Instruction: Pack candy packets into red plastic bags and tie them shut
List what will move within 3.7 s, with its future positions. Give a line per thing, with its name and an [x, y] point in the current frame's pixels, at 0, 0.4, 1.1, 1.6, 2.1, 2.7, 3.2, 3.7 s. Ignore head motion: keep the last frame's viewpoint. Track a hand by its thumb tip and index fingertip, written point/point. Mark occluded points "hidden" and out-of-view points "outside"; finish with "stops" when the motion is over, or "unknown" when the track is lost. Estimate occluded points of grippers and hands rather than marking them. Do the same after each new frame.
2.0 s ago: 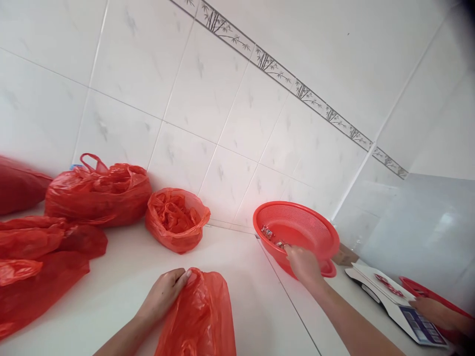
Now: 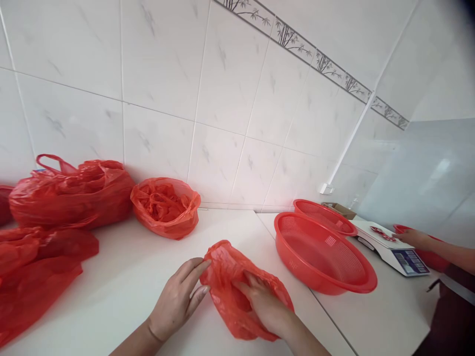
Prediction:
red plastic bag: [241, 290] [249, 287] [267, 284] [265, 297] [250, 300] [252, 291] [250, 287] [250, 284]
left hand: [205, 286]/[211, 262] [214, 302]/[216, 270] [222, 285]/[238, 271] [221, 303]/[235, 293] [214, 288]/[223, 286] [212, 278]/[218, 262] [209, 271]/[216, 259] [208, 272]/[214, 257]
right hand: [245, 288]/[241, 272] [275, 278]/[265, 272] [278, 322]/[266, 301] [283, 336]/[271, 294] [270, 354]/[254, 300] [309, 252]/[306, 236] unknown

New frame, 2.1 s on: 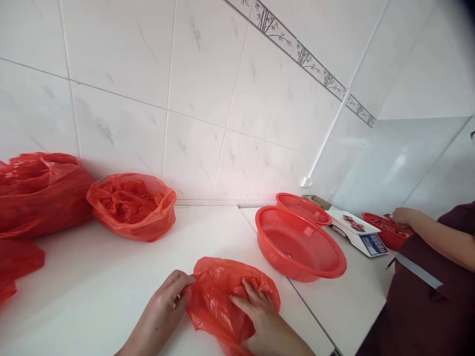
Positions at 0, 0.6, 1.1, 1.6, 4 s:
red plastic bag: [229, 300] [231, 290] [229, 286] [229, 283] [225, 283]
red candy packet: hidden hidden hidden [276, 217] [213, 268]
left hand: [188, 292]/[199, 289] [187, 282]/[195, 264] [184, 274]/[193, 261] [183, 275]/[190, 259] [179, 277]/[189, 258]
right hand: [248, 352]/[233, 299] [288, 245]/[285, 230] unknown

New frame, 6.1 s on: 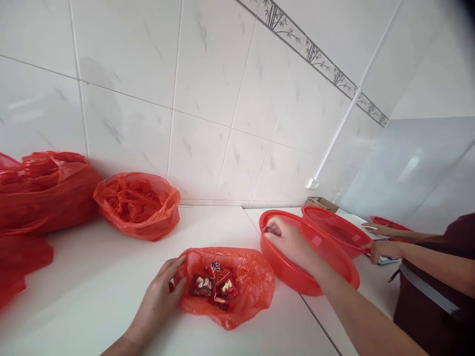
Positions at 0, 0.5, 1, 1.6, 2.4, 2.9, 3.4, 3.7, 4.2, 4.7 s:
red plastic bag: [226, 287] [216, 285] [216, 282] [222, 272] [205, 281] [209, 294] [212, 281] [216, 288] [214, 285] [212, 284]
small candy packet: [269, 230] [218, 300] [218, 300] hidden hidden hidden hidden hidden hidden hidden
left hand: [183, 276]/[190, 256] [178, 278]/[186, 253] [177, 282]/[180, 260] [159, 256]/[159, 242] [170, 223]/[164, 216] [196, 245]/[207, 227] [192, 247]/[195, 260] [209, 262]/[219, 253] [193, 247]/[200, 255] [192, 257]/[196, 264]
right hand: [267, 233]/[265, 232] [246, 274]/[237, 279] [255, 288]/[250, 280] [270, 222]/[270, 222] [239, 213]/[222, 223] [192, 253]/[195, 266] [219, 222]/[201, 226] [217, 223]/[200, 225] [214, 250]/[203, 259] [218, 242]/[206, 236]

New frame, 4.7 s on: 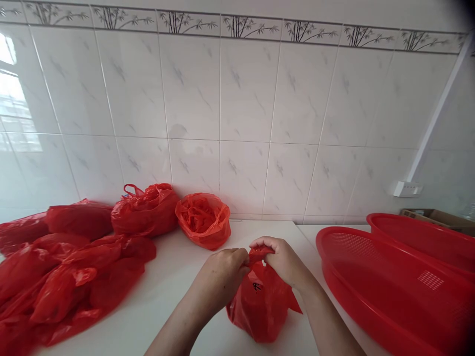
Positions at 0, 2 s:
red plastic bag: [260, 300] [119, 281]
left hand: [240, 267]/[244, 275] [94, 293]/[114, 277]
right hand: [264, 256]/[252, 248] [276, 257]/[274, 257]

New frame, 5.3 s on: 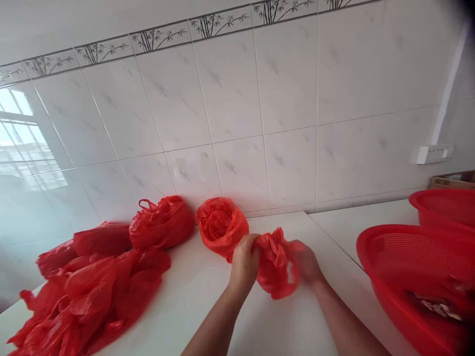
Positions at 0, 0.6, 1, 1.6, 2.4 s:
red plastic bag: [277, 265] [281, 260] [296, 246] [289, 266] [283, 266]
crumpled red plastic bag: hidden [251, 251] [245, 243] [263, 241] [253, 235]
left hand: [254, 251]/[262, 240] [241, 262]/[244, 260] [239, 254]/[225, 243] [254, 259]/[253, 241] [268, 278]/[273, 269]
right hand: [289, 245]/[287, 251] [310, 260]/[307, 255] [317, 258]/[316, 246] [309, 274]/[303, 275] [323, 256]/[321, 260]

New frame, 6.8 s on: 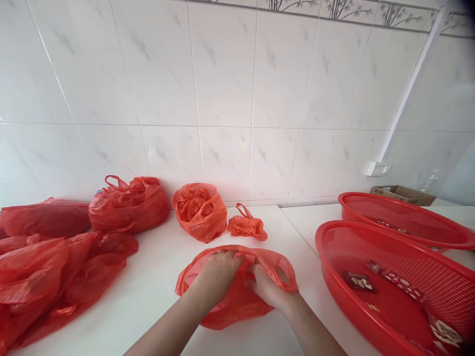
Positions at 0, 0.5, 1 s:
left hand: [231, 276]/[244, 266] [230, 281]/[249, 269] [228, 300]/[241, 289]
right hand: [254, 281]/[254, 279] [249, 270]/[247, 263] [266, 263]/[256, 269]

